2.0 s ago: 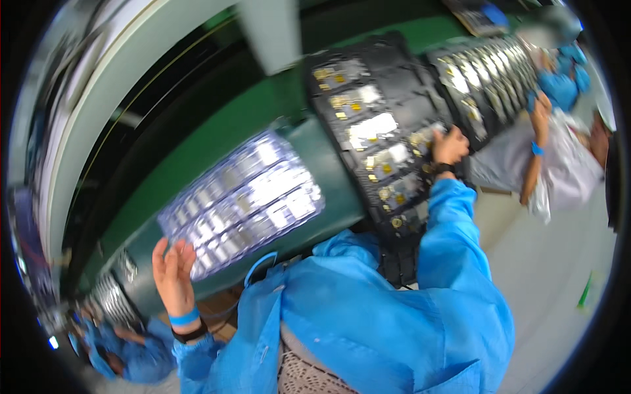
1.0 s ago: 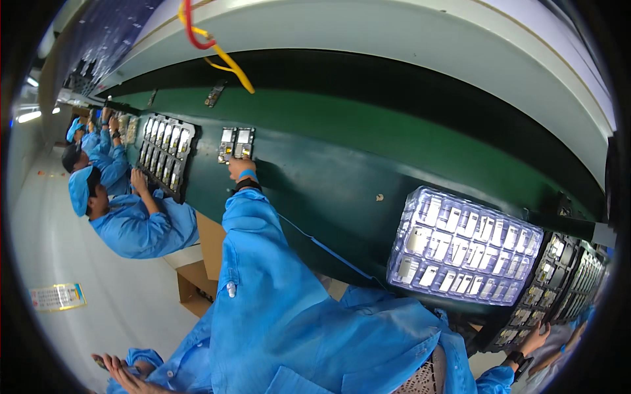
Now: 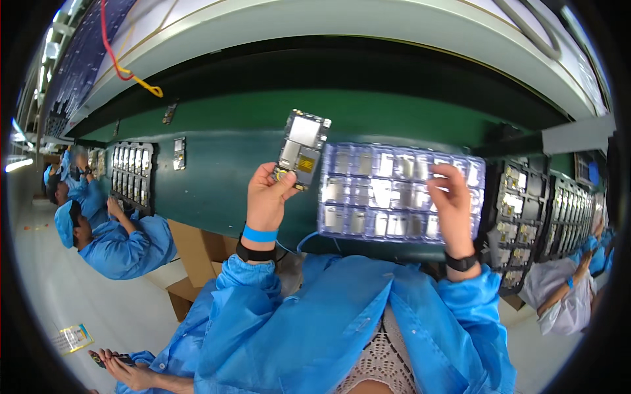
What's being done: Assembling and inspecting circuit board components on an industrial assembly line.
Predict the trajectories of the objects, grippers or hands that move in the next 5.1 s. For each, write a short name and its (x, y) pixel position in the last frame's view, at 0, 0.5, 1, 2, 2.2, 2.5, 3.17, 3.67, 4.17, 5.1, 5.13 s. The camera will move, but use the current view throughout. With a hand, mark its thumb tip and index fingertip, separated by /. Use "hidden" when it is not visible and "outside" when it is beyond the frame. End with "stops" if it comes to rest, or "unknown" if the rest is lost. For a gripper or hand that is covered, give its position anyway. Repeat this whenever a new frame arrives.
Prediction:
circuit board with yellow ring: (302, 149) (421, 208) (442, 219) (472, 234) (474, 233) (480, 229) (484, 233) (482, 239) stops
small metal shield cover: hidden (419, 194) hidden hidden hidden hidden (502, 214) (484, 222) (475, 233) stops
left hand: (289, 172)/(283, 164) (399, 212)/(396, 189) (426, 219)/(424, 197) (452, 234)/(453, 201) (453, 233)/(456, 208) (462, 224)/(467, 206) (454, 228)/(455, 206) (456, 239)/(456, 214) (463, 246)/(465, 218) stops
right hand: (429, 187)/(436, 169) (426, 200)/(435, 180) (444, 212)/(447, 203) (460, 235)/(467, 228) (464, 230)/(470, 224) (469, 228)/(473, 223) (507, 222)/(506, 207) (493, 226)/(492, 220) (487, 229)/(486, 224) stops

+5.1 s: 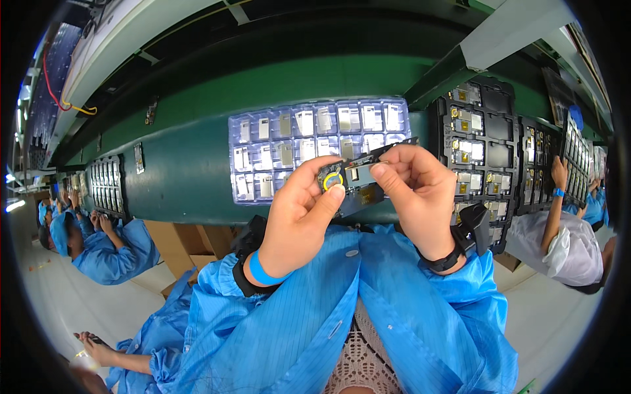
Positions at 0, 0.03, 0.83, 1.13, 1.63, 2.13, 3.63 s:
left hand: (340, 188)/(341, 160) (340, 189)/(341, 161) (348, 189)/(341, 173) (348, 188)/(341, 173) (349, 187)/(342, 172) (349, 186)/(344, 171) (353, 179)/(347, 162)
right hand: (378, 168)/(384, 163) (378, 169)/(384, 162) (381, 178)/(395, 166) (380, 178)/(395, 169) (379, 176)/(394, 167) (379, 176)/(394, 167) (388, 177)/(395, 157)

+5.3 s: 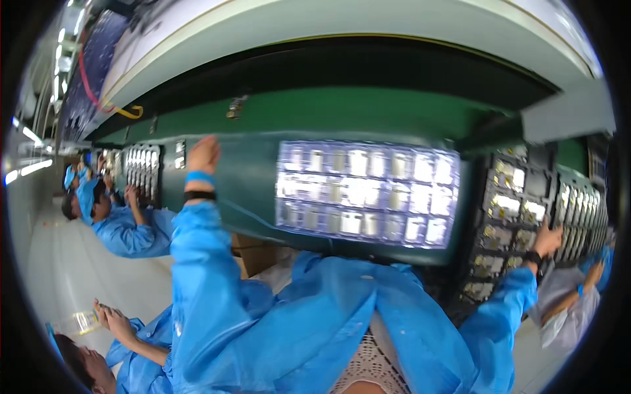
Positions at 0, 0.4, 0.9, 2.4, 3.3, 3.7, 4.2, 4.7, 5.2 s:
circuit board with yellow ring: (236, 106) (232, 105) (234, 111) (396, 249) (398, 251) (399, 250) (403, 246) (409, 247) (412, 252)
left hand: (210, 141)/(210, 140) (238, 117)/(229, 115) (233, 121)/(230, 118) (374, 264)/(379, 233) (379, 264)/(383, 238) (383, 265)/(386, 237) (387, 265)/(386, 241) (389, 260)/(384, 243) (392, 261)/(387, 244)
right hand: (544, 215)/(557, 219) (533, 257)/(542, 253) (451, 220)/(454, 216) (416, 252)/(420, 239) (416, 251)/(420, 242) (418, 250)/(422, 240) (419, 250)/(425, 241) (420, 255)/(428, 248) (422, 256)/(432, 247)

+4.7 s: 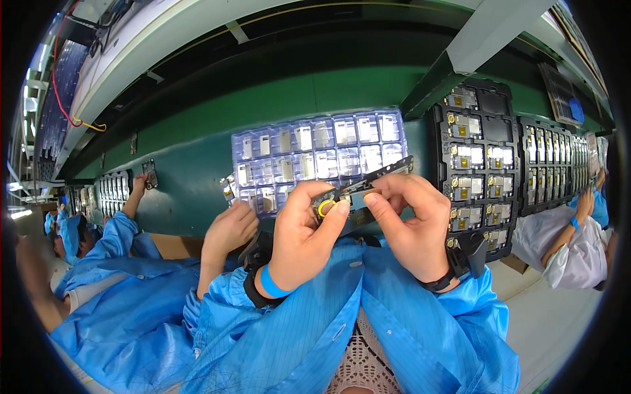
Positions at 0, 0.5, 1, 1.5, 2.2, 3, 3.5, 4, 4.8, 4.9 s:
circuit board with yellow ring: (361, 192) (364, 194) (367, 200) (368, 204) (403, 187) (457, 177) (490, 134) (486, 129) hidden hidden
small metal shield cover: (361, 199) (363, 200) (364, 198) (367, 204) (402, 179) (455, 169) (489, 126) hidden hidden hidden
left hand: (343, 209)/(335, 192) (347, 209)/(338, 192) (344, 207)/(338, 191) (350, 203)/(344, 193) (387, 178)/(382, 170) (444, 163)/(440, 156) (439, 164)/(426, 143) (324, 205)/(315, 192) (264, 278)/(268, 274) (248, 266)/(257, 262)
right hand: (375, 197)/(380, 188) (377, 198)/(383, 184) (383, 196)/(407, 164) (380, 203)/(391, 183) (424, 172)/(434, 152) (479, 177)/(478, 154) (509, 142)/(511, 136) (502, 130)/(508, 126) (326, 254)/(325, 248) (288, 280)/(284, 273)

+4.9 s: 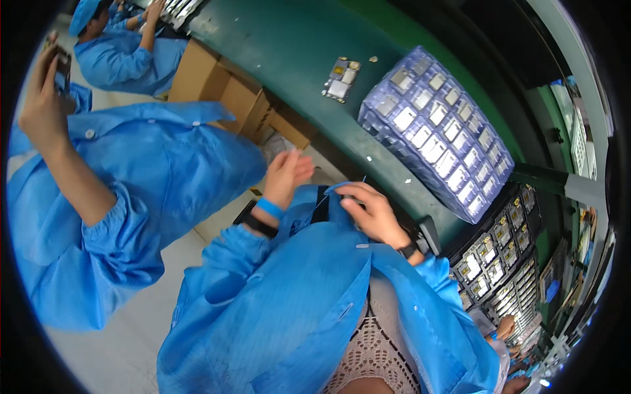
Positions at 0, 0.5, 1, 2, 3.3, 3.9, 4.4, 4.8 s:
left hand: (294, 150)/(302, 154) (292, 144)/(301, 145) (307, 193)/(313, 182) (159, 276)/(160, 274) (112, 223)/(114, 220) (111, 206)/(114, 205) (119, 230)/(122, 233) (98, 154)/(102, 151)
right hand: (344, 199)/(345, 189) (301, 209)/(309, 201) (337, 138)/(343, 142) (301, 207)/(308, 208) (107, 252)/(106, 249) (141, 220)/(145, 220) (187, 240)/(191, 240) (120, 157)/(123, 155)

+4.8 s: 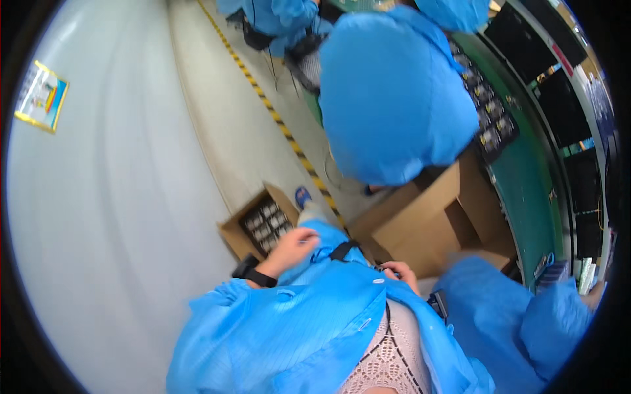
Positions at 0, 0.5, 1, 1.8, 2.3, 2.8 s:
left hand: (318, 244)/(319, 238) (251, 175)/(259, 176) (209, 104)/(215, 109) (200, 30)/(205, 33) (196, 27)/(199, 30) (180, 33)/(183, 35)
right hand: (386, 273)/(384, 269) (267, 170)/(264, 168) (228, 113)/(232, 119) (198, 52)/(203, 55) (200, 37)/(200, 39) (185, 24)/(185, 28)

